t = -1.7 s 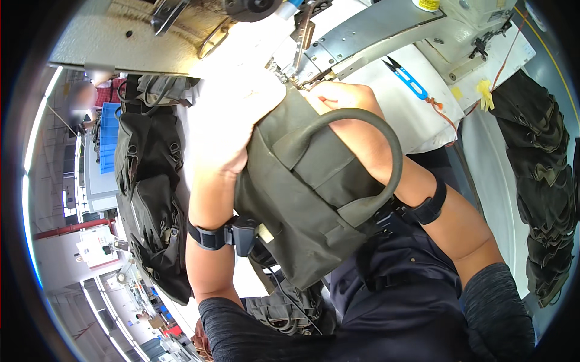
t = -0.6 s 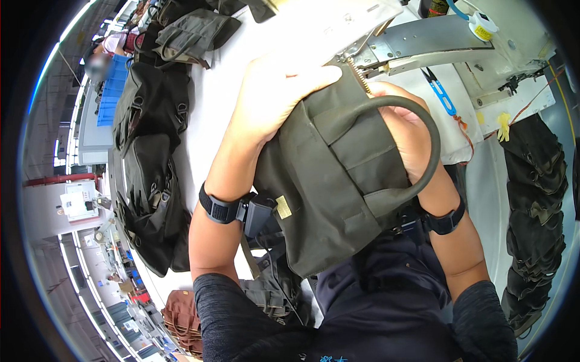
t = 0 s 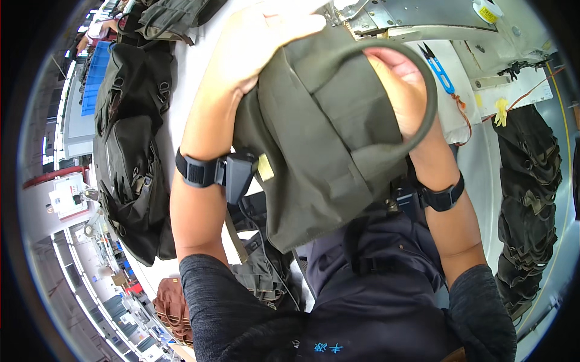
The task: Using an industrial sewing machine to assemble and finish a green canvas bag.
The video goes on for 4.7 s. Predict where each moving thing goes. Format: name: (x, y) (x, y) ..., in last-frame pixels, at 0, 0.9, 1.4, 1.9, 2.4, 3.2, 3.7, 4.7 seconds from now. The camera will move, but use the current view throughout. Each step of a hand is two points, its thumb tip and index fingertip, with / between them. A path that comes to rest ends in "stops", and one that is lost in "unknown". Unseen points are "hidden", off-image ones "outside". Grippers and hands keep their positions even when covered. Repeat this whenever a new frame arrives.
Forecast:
olive green canvas bag with loop handles: (317, 140) (309, 128) (316, 152) (346, 153) (304, 150) (310, 146) (303, 145) (306, 136)
left hand: (348, 8)/outside (240, 9)/(243, 3) (371, 4)/outside (323, 197)/(330, 164) (346, 166)/(343, 161) (361, 173)/(368, 175) (362, 170)/(366, 179) (253, 141)/(252, 115)
right hand: (359, 60)/(347, 53) (370, 77)/(367, 88) (401, 131)/(398, 130) (395, 151)/(405, 158) (383, 151)/(373, 171) (384, 159)/(377, 178) (376, 157)/(370, 172) (373, 154)/(372, 174)

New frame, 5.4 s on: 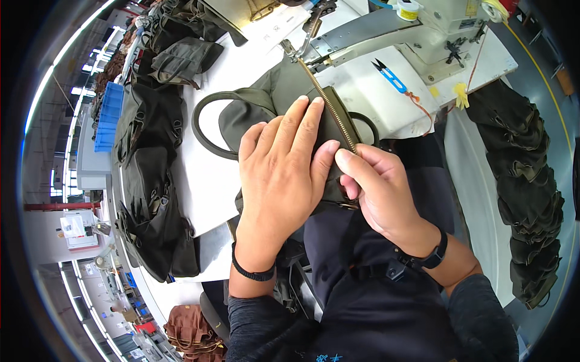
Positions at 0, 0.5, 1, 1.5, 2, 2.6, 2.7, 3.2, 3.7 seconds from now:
olive green canvas bag with loop handles: (276, 113) (270, 108) (255, 101) (256, 99) (243, 79) (247, 91) (247, 92) (246, 86) (242, 86)
left hand: (326, 141)/(318, 102) (322, 128)/(309, 89) (312, 100)/(301, 68) (313, 118)/(304, 89) (293, 90)/(295, 75) (314, 97)/(295, 71) (315, 98)/(296, 71) (312, 98)/(297, 74) (298, 90)/(297, 79)
right hand: (342, 150)/(343, 176) (339, 143)/(351, 171) (328, 116)/(337, 140) (326, 111)/(334, 134) (310, 83)/(314, 102) (314, 67)/(310, 78) (313, 65)/(311, 78) (320, 64)/(310, 83) (313, 74)/(305, 88)

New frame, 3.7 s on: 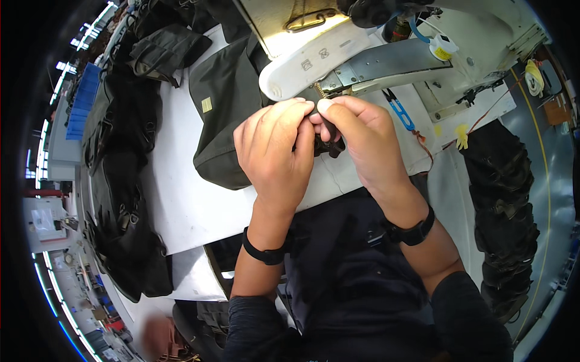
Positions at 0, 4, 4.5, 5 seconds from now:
left hand: (304, 118)/(307, 107) (294, 92)/(297, 86) stops

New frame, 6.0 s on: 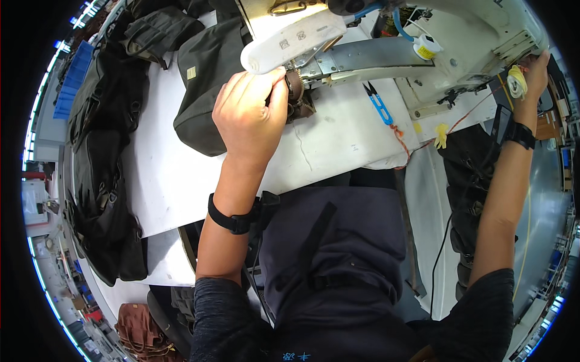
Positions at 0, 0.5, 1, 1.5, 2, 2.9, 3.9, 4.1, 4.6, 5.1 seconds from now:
olive green canvas bag with loop handles: (210, 81) (212, 92) (212, 83) (235, 98) (233, 101) (249, 153) (265, 166) (262, 160) (258, 168) (263, 170)
sewing machine handwheel: (538, 43) (526, 26) (522, 23) hidden hidden hidden hidden hidden hidden hidden
left hand: (278, 78)/(280, 74) (270, 85)/(272, 72) (273, 80)/(273, 72) (274, 70)/(288, 49) (270, 73)/(286, 47) (268, 79)/(280, 76) (276, 86)/(282, 78) (274, 85)/(272, 75) (267, 76)/(269, 72) (279, 77)/(277, 69)

